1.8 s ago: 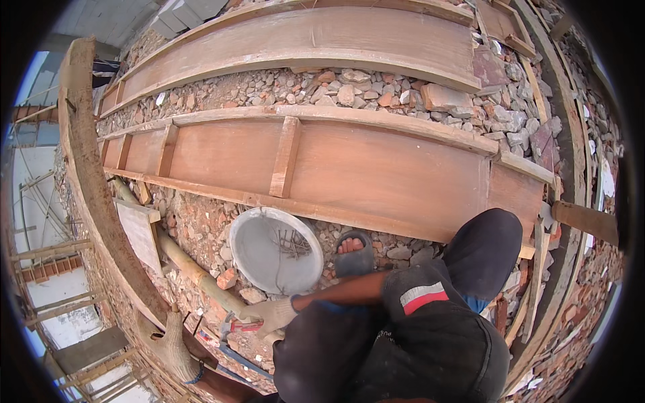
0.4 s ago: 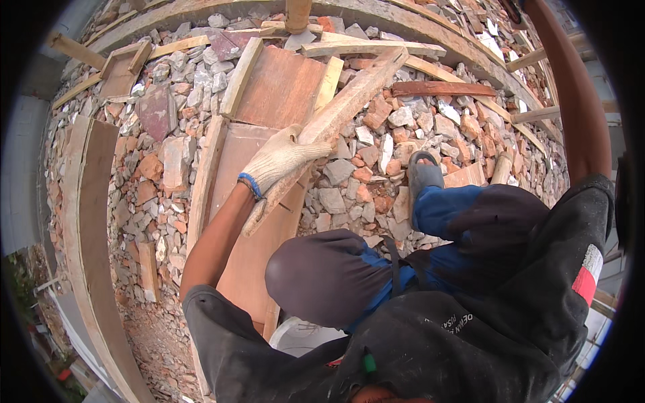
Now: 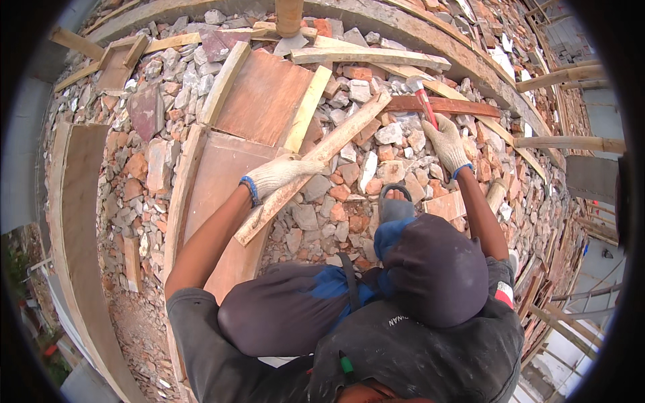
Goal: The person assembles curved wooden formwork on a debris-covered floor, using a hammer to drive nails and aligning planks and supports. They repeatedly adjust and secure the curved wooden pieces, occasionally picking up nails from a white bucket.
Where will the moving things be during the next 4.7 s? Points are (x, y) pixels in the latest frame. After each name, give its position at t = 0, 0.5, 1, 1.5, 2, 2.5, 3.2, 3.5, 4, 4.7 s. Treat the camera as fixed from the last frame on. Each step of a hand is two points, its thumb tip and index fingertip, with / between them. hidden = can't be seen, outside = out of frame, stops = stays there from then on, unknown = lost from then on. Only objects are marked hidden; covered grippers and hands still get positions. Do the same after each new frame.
red-handled claw hammer: (427, 109) (443, 84) (455, 85) (449, 85) (447, 80) (472, 85) (399, 128) (496, 95) (489, 81) (406, 121)
wooden batten with protruding nails: (316, 163) (332, 166) stops
left hand: (323, 171)/(310, 174) (332, 198)/(302, 194) (332, 207)/(305, 204) (336, 207)/(310, 207) (335, 212)/(302, 208) (334, 212)/(303, 209) (333, 209)/(312, 197) (332, 211)/(313, 199) (331, 212)/(311, 200) (333, 206)/(308, 193)
right hand: (423, 122)/(426, 130) (439, 96)/(433, 105) (446, 95)/(438, 103) (441, 96)/(434, 109) (441, 91)/(437, 103) (460, 93)/(452, 105) (400, 133)/(402, 143) (471, 91)/(460, 102) (470, 80)/(459, 93) (406, 125)/(409, 136)

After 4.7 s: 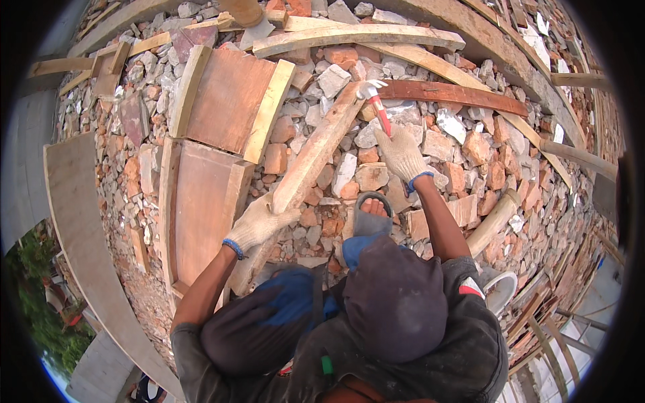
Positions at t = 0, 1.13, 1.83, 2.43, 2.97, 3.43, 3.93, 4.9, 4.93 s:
red-handled claw hammer: (383, 119) (384, 113) (452, 76) (448, 87) (392, 142) (395, 150) (396, 149) (398, 150) (402, 150)
wooden batten with protruding nails: (300, 175) (289, 174) (292, 174) (290, 173) (289, 170) (290, 181) (291, 185) (290, 195) (291, 192)
left hand: (292, 218)/(274, 199) (287, 210)/(259, 197) (287, 211)/(278, 199) (290, 209)/(282, 201) (275, 195)/(282, 195) (267, 187)/(285, 188) (268, 192)/(280, 187) (297, 221)/(284, 193) (296, 222)/(282, 193)
right hand: (381, 125)/(387, 137) (378, 119)/(384, 133) (432, 75)/(427, 96) (422, 89)/(413, 108) (378, 150)/(379, 156) (382, 157)/(381, 157) (384, 158)/(385, 158) stops

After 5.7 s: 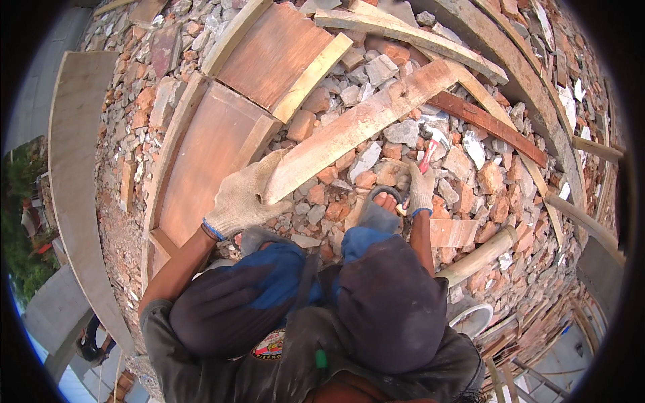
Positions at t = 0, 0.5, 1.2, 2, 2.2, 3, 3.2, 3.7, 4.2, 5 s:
red-handled claw hammer: (427, 159) (432, 159) (434, 160) (438, 160) (450, 166) (446, 178) hidden hidden hidden hidden
wooden batten with protruding nails: (353, 127) (247, 104) (245, 123) (251, 136) (255, 134) (253, 143) (252, 141) (264, 137) (261, 133) (261, 138)
left hand: (286, 204)/(280, 148) (228, 179)/(196, 150) (255, 179)/(218, 146) (259, 176)/(233, 149) (262, 171)/(239, 153) (264, 166)/(245, 150) (265, 165)/(243, 151) stops
right hand: (412, 163)/(411, 164) (419, 162)/(417, 166) (424, 161)/(423, 167) (427, 161)/(423, 169) (440, 171)/(442, 180) (436, 174)/(447, 172) (403, 120)/(418, 114) (319, 59)/(322, 72) (305, 74)/(311, 76) (310, 76)/(315, 77)

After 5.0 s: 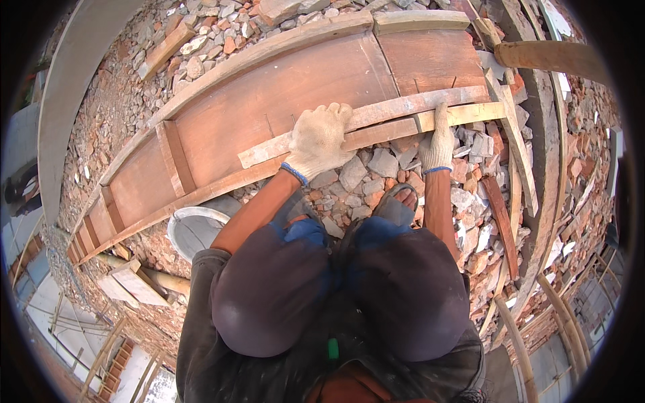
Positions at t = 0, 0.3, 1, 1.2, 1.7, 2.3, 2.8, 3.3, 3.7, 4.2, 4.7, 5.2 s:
left hand: (353, 147)/(344, 120) (357, 144)/(351, 120) (351, 143)/(349, 120) (356, 145)/(350, 117) (355, 147)/(347, 119) (356, 145)/(348, 119) (352, 145)/(346, 118) (358, 151)/(353, 118) (360, 142)/(359, 118) stops
right hand: (442, 107)/(437, 105) (454, 114)/(450, 111) (398, 149)/(404, 87) (390, 140)/(384, 98) (382, 136)/(381, 100) (446, 119)/(438, 117) (431, 116)/(429, 113) (422, 114)/(430, 112) (425, 121)/(425, 117) (397, 125)/(407, 122) (394, 130)/(428, 123) (389, 149)/(424, 97)

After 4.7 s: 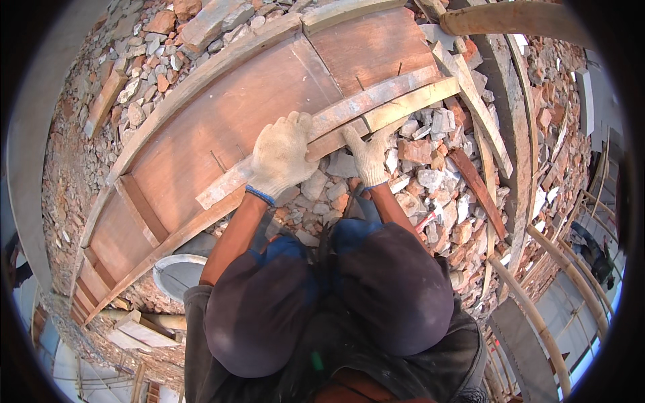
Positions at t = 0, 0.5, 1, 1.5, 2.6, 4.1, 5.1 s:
wooden batten with protruding nails: (322, 122) (312, 126) (313, 126) (315, 131) (302, 117) (285, 86) (279, 96)
long plywood formwork panel with timber frame: (143, 209) (143, 209) (143, 209) (138, 209) (93, 236) (111, 262) (116, 257)
left hand: (311, 151)/(305, 130) (309, 151)/(307, 127) (324, 149)/(311, 125) (193, 118)/(174, 92) (137, 101)/(116, 88) (170, 156)/(110, 131) (172, 159)/(115, 138)
right hand: (346, 128)/(381, 111) (344, 151)/(369, 91) (332, 142)/(322, 110) (340, 139)/(326, 114) (339, 118)/(318, 85) (287, 100)/(292, 65) (254, 130)/(254, 94)

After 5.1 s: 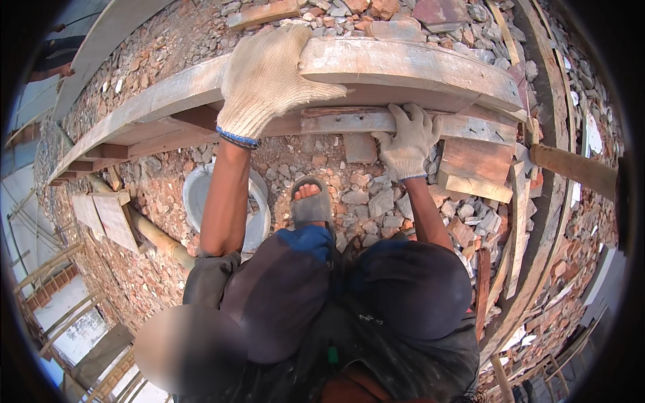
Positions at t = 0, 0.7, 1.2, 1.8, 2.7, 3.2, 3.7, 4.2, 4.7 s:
wooden batten with protruding nails: (408, 123) (409, 132) (432, 159) (420, 143) (425, 133) (422, 129) (419, 127) (420, 127) (428, 132)
long plywood formwork panel with timber frame: (197, 121) (195, 120) (208, 112) (214, 112) (210, 114) stops
left hand: (340, 95)/(308, 40) (348, 99)/(311, 41) (348, 98)/(317, 37) (343, 110)/(308, 47) (337, 108)/(303, 42) (335, 108)/(302, 42) (334, 108)/(301, 44) (339, 109)/(307, 45) (329, 108)/(304, 45)
right hand: (375, 132)/(394, 107) (383, 144)/(393, 115) (435, 169)/(429, 141) (413, 151)/(419, 122) (410, 154)/(430, 143) (456, 137)/(451, 138) (439, 128)/(441, 130) (440, 128)/(443, 130) (455, 140)/(453, 141)

